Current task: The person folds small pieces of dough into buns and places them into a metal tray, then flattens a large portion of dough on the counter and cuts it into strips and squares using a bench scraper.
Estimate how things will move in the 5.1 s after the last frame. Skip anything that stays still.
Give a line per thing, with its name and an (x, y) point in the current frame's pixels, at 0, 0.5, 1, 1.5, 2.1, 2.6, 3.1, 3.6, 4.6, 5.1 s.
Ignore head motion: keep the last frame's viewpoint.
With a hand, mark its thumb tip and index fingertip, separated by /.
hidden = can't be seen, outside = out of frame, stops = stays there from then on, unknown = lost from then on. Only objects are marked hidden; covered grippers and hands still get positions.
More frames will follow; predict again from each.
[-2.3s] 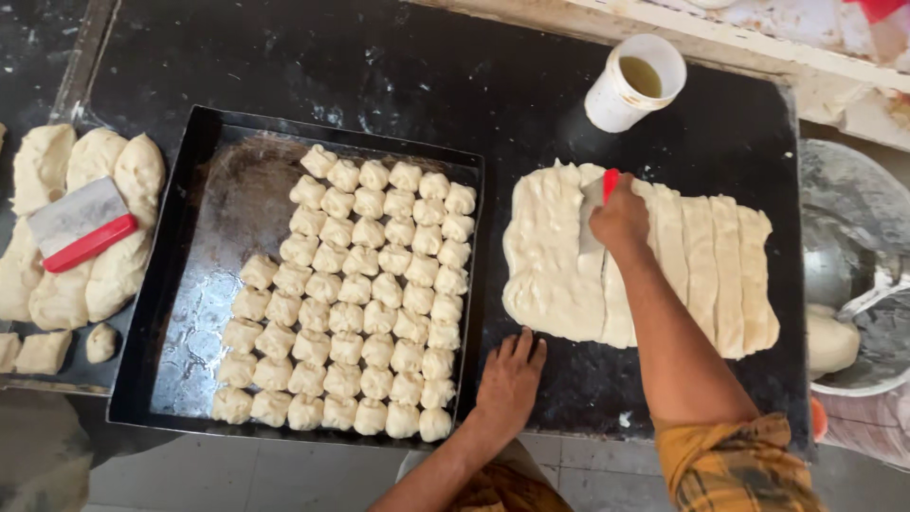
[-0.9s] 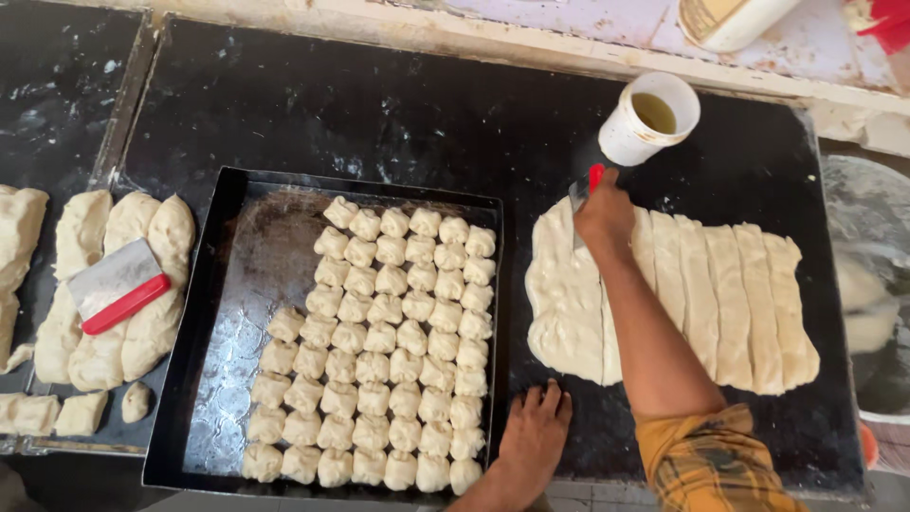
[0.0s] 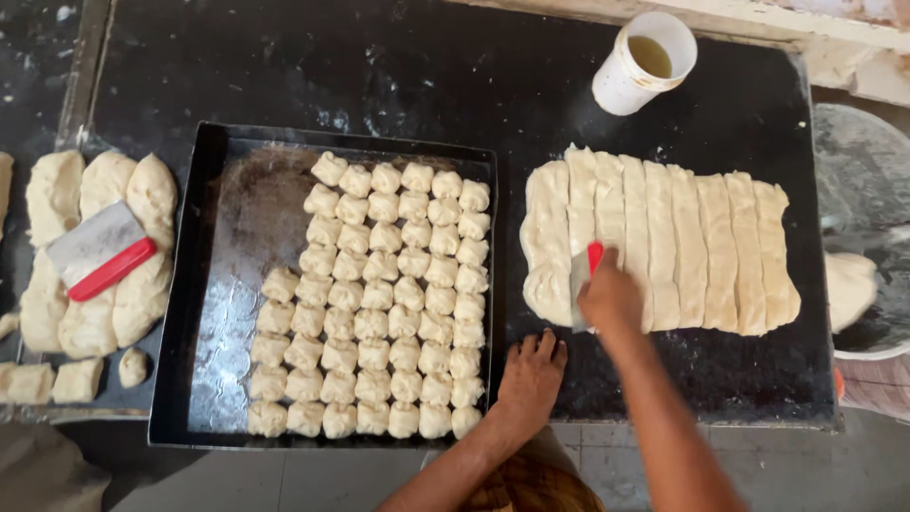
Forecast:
red-handled bench scraper: (586, 282) (590, 328) (590, 197) (570, 245) (566, 272) (661, 411) (610, 256) stops
long thick dough strip: (771, 256) (771, 256) (771, 256) (771, 256) (771, 256) (771, 256) (788, 295) (839, 327) (694, 449) (699, 451)
left hand: (550, 385)/(561, 353) (541, 383)/(541, 377) (534, 374)/(540, 363) (541, 371)/(545, 361) (538, 370)/(542, 364) (561, 414)/(558, 399) (579, 442)/(575, 429) (723, 426)/(711, 408) (614, 431)/(666, 438) (600, 423)/(655, 443)
right hand: (590, 290)/(614, 259) (592, 344)/(620, 327) (593, 206)/(627, 177) (571, 253)/(588, 225) (565, 291)/(587, 263) (651, 395)/(670, 370) (770, 231)/(785, 211) (822, 302)/(841, 293) (741, 404)/(761, 383) (784, 422)/(782, 405)

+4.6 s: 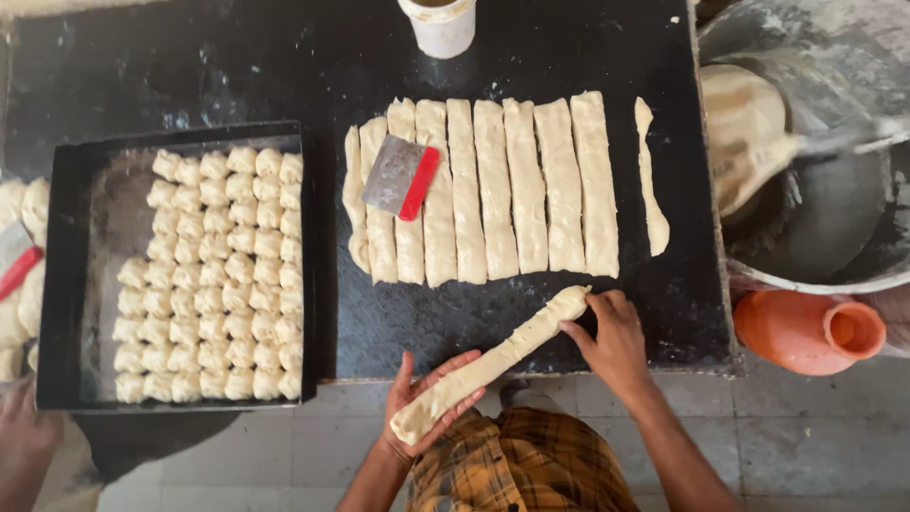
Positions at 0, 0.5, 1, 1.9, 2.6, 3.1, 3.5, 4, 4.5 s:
red-handled bench scraper: (401, 178) (401, 178) (401, 178) (401, 178) (401, 178) (401, 178) (416, 189) (602, 337) (663, 361)
long thick dough strip: (491, 364) (507, 364) (554, 358) (548, 342) (531, 345) (531, 348) (524, 352) stops
left hand: (401, 349)/(474, 356) (385, 343)/(461, 361) (428, 325)/(489, 347) (435, 349)/(431, 333) (398, 354)/(389, 321) (384, 345)/(392, 325) (391, 349)/(388, 333) (387, 337)/(379, 329) (396, 336)/(381, 331)
right hand: (568, 321)/(592, 297) (628, 337)/(631, 320) (684, 345)/(686, 325) (504, 432)/(544, 337) (394, 433)/(435, 345) (374, 441)/(395, 359) (426, 188)/(468, 182) (614, 338)/(648, 322) (664, 368)/(696, 349)

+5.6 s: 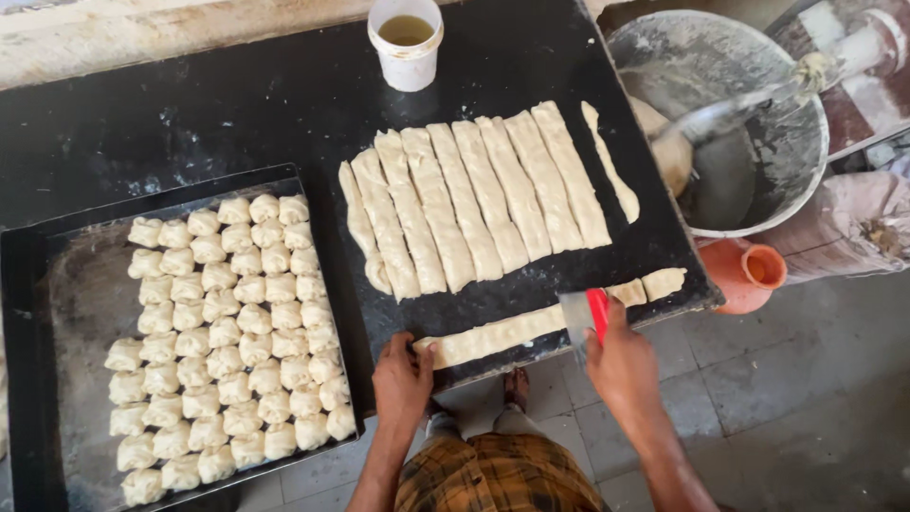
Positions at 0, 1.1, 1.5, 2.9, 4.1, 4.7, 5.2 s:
red-handled bench scraper: (584, 319) (464, 328) (437, 338) (482, 227) stops
thin dough offcut: (607, 162) (607, 162) (607, 162) (590, 166) stops
small dough piece: hidden hidden (417, 350) (485, 372) (473, 358) (494, 361) (491, 346)
left hand: (433, 343)/(413, 337) (422, 357)/(410, 337) (420, 357)/(413, 347) (486, 376)/(475, 359) (474, 362)/(481, 340) (507, 365)/(491, 332) (482, 355)/(485, 333)
right hand: (588, 333)/(608, 301) (478, 346)/(492, 314) (450, 359)/(463, 324) (614, 235)/(611, 234) (496, 391)/(487, 363) (511, 354)/(489, 344) (504, 391)/(491, 359)

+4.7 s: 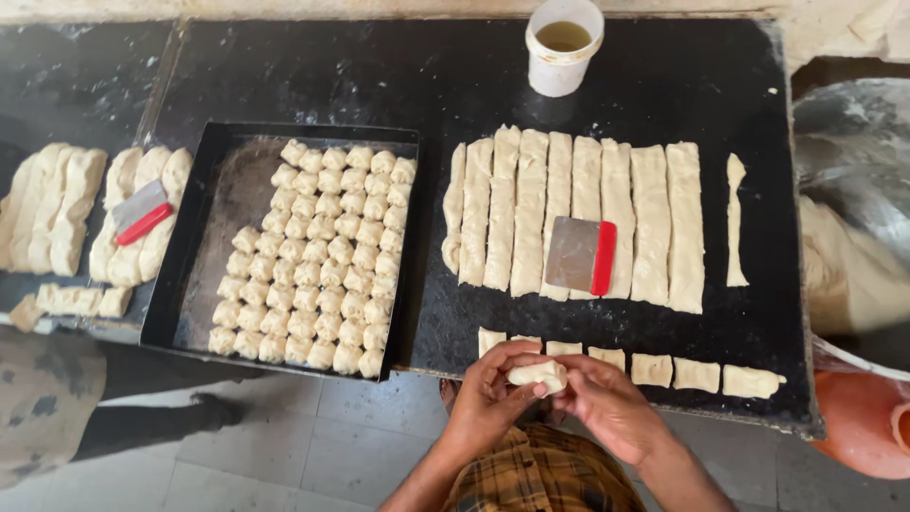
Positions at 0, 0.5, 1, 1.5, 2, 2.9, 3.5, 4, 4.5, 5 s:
small dough piece: (537, 377) (539, 361) (445, 326) (249, 194) (259, 212) stops
small dough piece: (491, 341) (491, 341) (491, 341) (491, 341) (491, 341) (534, 365) (526, 346) (534, 331) (495, 332) (504, 353)
left hand: (548, 386)/(545, 349) (531, 367)/(542, 347) (447, 331)/(449, 304) (261, 323)/(246, 313) (350, 330)/(360, 318) (527, 352)/(535, 348) (531, 349)/(523, 335) (532, 342)/(546, 307) (487, 333)/(502, 309) (498, 357)/(510, 332)
right hand: (562, 377)/(546, 359) (537, 409)/(534, 374) (460, 318)/(447, 294) (260, 193)/(249, 190) (432, 230)/(431, 223) (772, 204)/(771, 192) (737, 301)/(734, 287) (537, 337)/(535, 320) (491, 345)/(482, 327) (517, 344)/(503, 316)

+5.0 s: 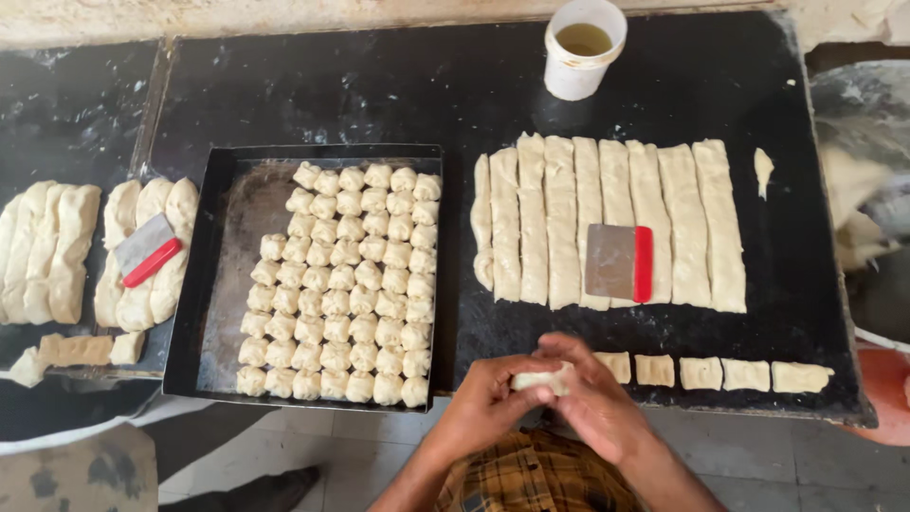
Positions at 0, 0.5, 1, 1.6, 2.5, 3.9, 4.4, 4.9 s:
thin dough offcut: (762, 169) (762, 169) (762, 169) (762, 169) (762, 169) (762, 169) (762, 169) (733, 267)
small dough piece: (542, 380) (566, 375) (567, 360) (497, 345) (280, 204) stops
small dough piece: hidden hidden hidden hidden hidden (592, 375) (542, 382) (548, 359)
left hand: (551, 392)/(559, 365) (565, 386)/(577, 353) (584, 368)/(573, 343) (486, 344)/(500, 330) (272, 322)/(293, 295) (587, 376)/(604, 376) (550, 389)/(549, 358) (557, 353)/(554, 342)
right hand: (565, 376)/(545, 345) (562, 418)/(571, 392) (595, 394)/(598, 381) (529, 380)/(519, 351) (316, 212)/(301, 193) (601, 379)/(607, 358) (778, 165)/(789, 137) (738, 289)/(733, 270)

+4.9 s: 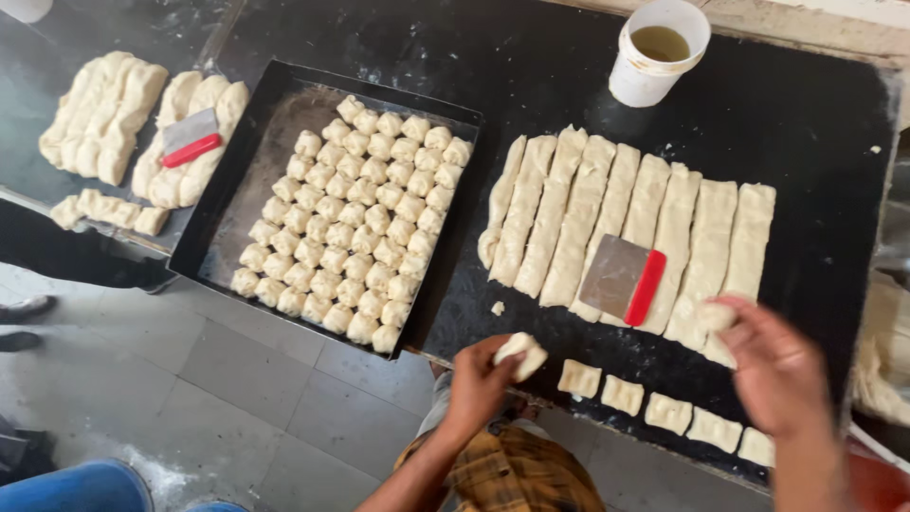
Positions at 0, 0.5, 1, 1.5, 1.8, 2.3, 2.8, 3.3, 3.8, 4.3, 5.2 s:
thin dough offcut: (715, 316) (532, 392) hidden hidden hidden hidden hidden hidden hidden hidden hidden
small dough piece: (520, 356) (515, 368) (507, 361) (499, 358) (495, 355) (485, 334) (327, 134) stops
small dough piece: (579, 378) (579, 378) (579, 378) (579, 378) (579, 378) (579, 378) (579, 378) (579, 378) (579, 378) (554, 388) (425, 308)
left hand: (521, 353)/(523, 342) (501, 375)/(514, 342) (481, 353)/(505, 352) (471, 375)/(478, 341) (471, 358)/(484, 337) (456, 345)/(468, 321) (290, 269)/(327, 252) (275, 290)/(290, 272) (454, 302)/(477, 298) (545, 386)/(562, 383) (422, 308)/(427, 291)
right hand: (725, 339)/(726, 318) (532, 386)/(540, 350) (476, 393)/(472, 372) (506, 359)/(505, 338) (470, 370)/(464, 354) (456, 325)/(455, 293) (380, 165)/(375, 147) (316, 90)/(304, 64) (639, 371)/(644, 352) (566, 401)/(576, 381) (484, 294)/(474, 276)

